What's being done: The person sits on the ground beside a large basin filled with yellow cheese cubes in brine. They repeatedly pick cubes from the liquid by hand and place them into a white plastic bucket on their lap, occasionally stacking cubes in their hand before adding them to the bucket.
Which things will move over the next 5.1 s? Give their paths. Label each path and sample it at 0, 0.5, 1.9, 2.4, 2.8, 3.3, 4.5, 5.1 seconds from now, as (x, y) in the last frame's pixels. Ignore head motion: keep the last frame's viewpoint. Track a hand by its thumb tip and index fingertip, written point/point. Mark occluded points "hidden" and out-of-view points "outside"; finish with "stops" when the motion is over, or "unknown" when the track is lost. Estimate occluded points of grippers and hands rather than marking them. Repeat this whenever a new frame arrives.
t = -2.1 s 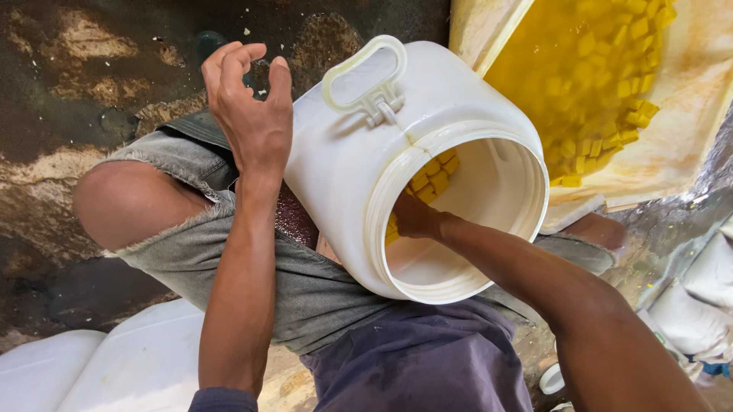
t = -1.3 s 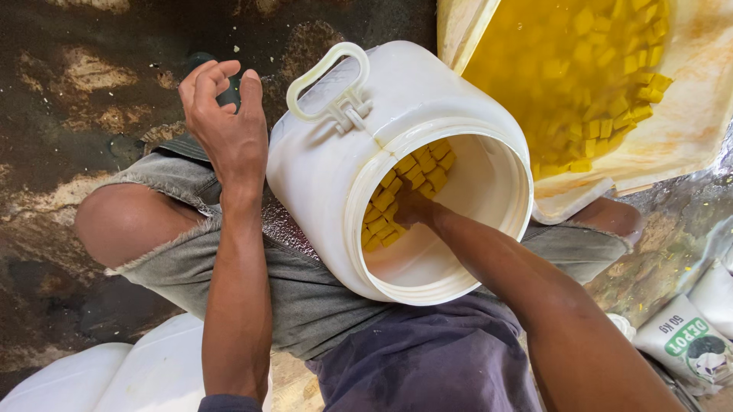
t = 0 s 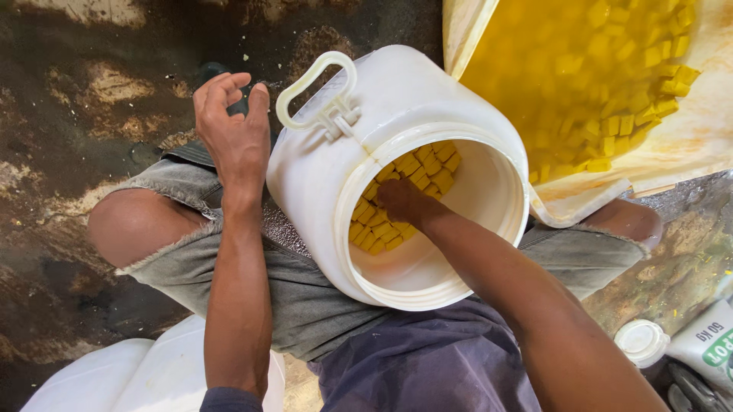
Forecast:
small stack of yellow cubes: hidden hidden (521, 131) (530, 128) (520, 123) (526, 112) hidden hidden
left hand: (260, 89)/(246, 81) (206, 96)/(200, 81) (299, 136)/(282, 111) (394, 137)/(380, 104) (415, 141)/(405, 108) (438, 113)/(432, 84) (398, 109)/(352, 83) (382, 121)/(348, 99)
right hand: (391, 210)/(383, 207) (495, 195)/(483, 178) (514, 132)/(530, 121) (534, 127)/(556, 117) (510, 117)/(536, 106) (532, 105)/(536, 90) (338, 200)/(325, 169) (355, 207)/(344, 197)

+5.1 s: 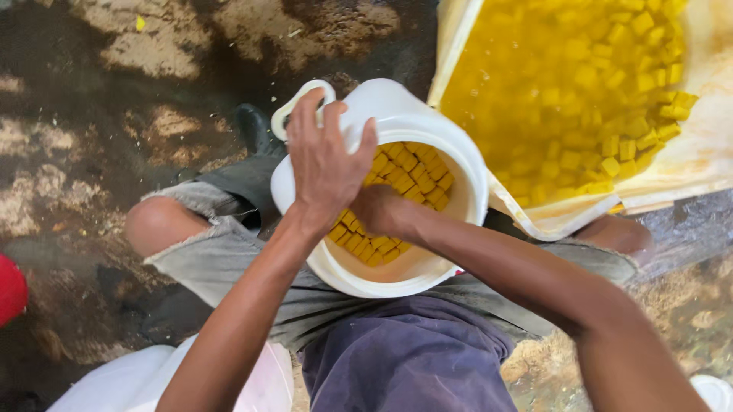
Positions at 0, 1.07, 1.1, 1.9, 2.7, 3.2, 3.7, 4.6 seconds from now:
small stack of yellow cubes: hidden hidden hidden hidden (473, 150) (482, 141) (495, 127) hidden
left hand: (370, 127)/(340, 109) (348, 145)/(326, 128) (348, 144)/(326, 129) (336, 151)/(311, 143) (346, 138)/(324, 124) (352, 132)/(331, 115) (367, 114)/(334, 98) (385, 108)/(347, 85)
right hand: (363, 217)/(354, 209) (527, 153)/(545, 143) (527, 152)/(543, 141) (464, 166)/(471, 156) (463, 154)/(470, 153) (458, 155)/(464, 155) (522, 134)/(495, 114) (353, 126)/(327, 127)

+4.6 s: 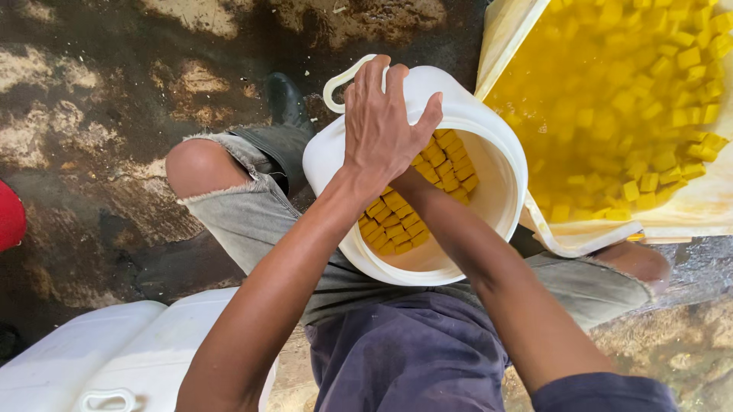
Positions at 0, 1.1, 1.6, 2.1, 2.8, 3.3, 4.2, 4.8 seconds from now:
stack of yellow cubes: hidden hidden hidden hidden (507, 190) (492, 189) (562, 198) hidden
left hand: (437, 101)/(402, 71) (407, 116)/(393, 95) (361, 141)/(354, 130) (348, 143)/(344, 133) (377, 131)/(372, 116) (391, 120)/(380, 99) (369, 78)/(356, 62) (210, 156)/(175, 137)
right hand: (390, 115)/(363, 111) (569, 154)/(565, 136) (493, 190)/(497, 185) (493, 216)/(498, 209) (507, 188)/(513, 195) (480, 192)/(492, 192) (566, 228)/(544, 162) (372, 142)/(357, 116)

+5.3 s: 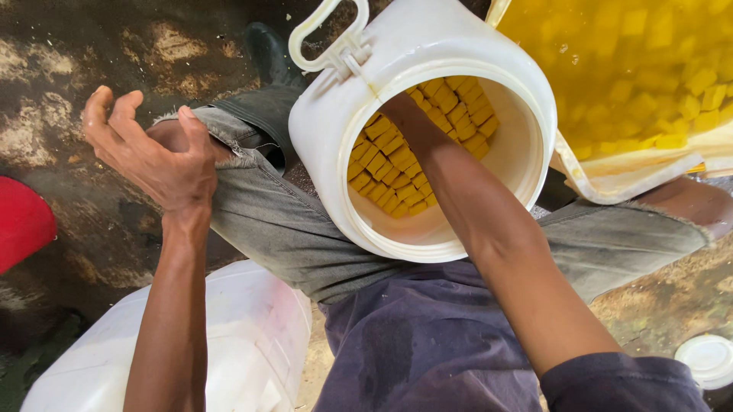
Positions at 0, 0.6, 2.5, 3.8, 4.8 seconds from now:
long stack of yellow cubes: hidden hidden hidden (693, 63) outside
left hand: (184, 128)/(141, 103) (184, 130)/(144, 105) outside outside outside
right hand: (377, 60)/(352, 25) (391, 54)/(362, 22) (721, 58)/(732, 57) (672, 63)/(718, 49) outside

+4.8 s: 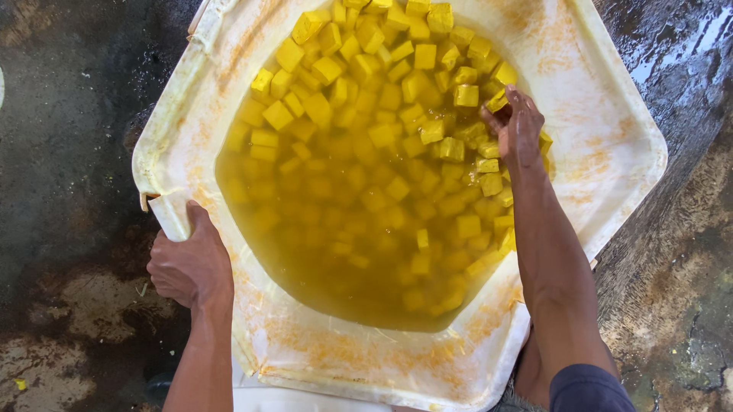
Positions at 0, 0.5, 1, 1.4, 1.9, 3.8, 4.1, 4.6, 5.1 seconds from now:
long stack of yellow cubes: (498, 101) (465, 95) (427, 128) (416, 116) (392, 121) outside outside hidden hidden
left hand: (196, 206)/(193, 234) (196, 207)/(189, 232) (198, 204)/(188, 230) (200, 203)/(190, 231) (203, 204)/(196, 229) outside outside outside unknown
right hand: (508, 87)/(507, 89) (452, 101)/(466, 72) (426, 145)/(418, 115) (397, 130)/(417, 93) (388, 132)/(395, 97) outside outside/(292, 411) (398, 367)/(368, 350) (378, 368)/(346, 341)

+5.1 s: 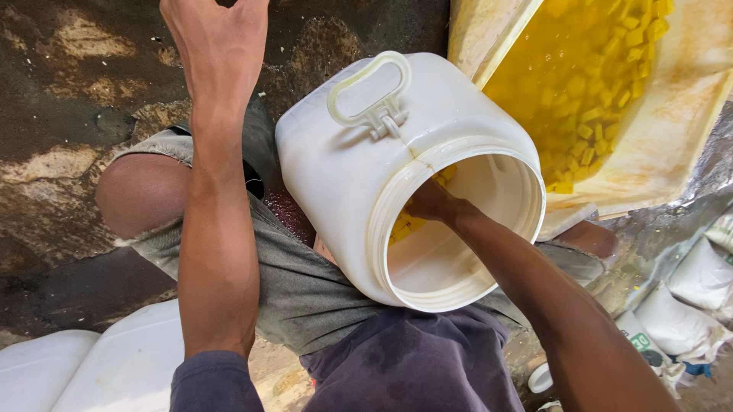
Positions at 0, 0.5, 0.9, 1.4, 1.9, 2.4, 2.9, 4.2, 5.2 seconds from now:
right hand: (410, 211)/(400, 178) (408, 211)/(408, 173) (397, 203)/(392, 189) (581, 129)/(577, 118) (481, 157)/(484, 151) (560, 118)/(557, 115) (542, 103)/(551, 90) (557, 2)/(582, 0) (575, 24)/(577, 12)

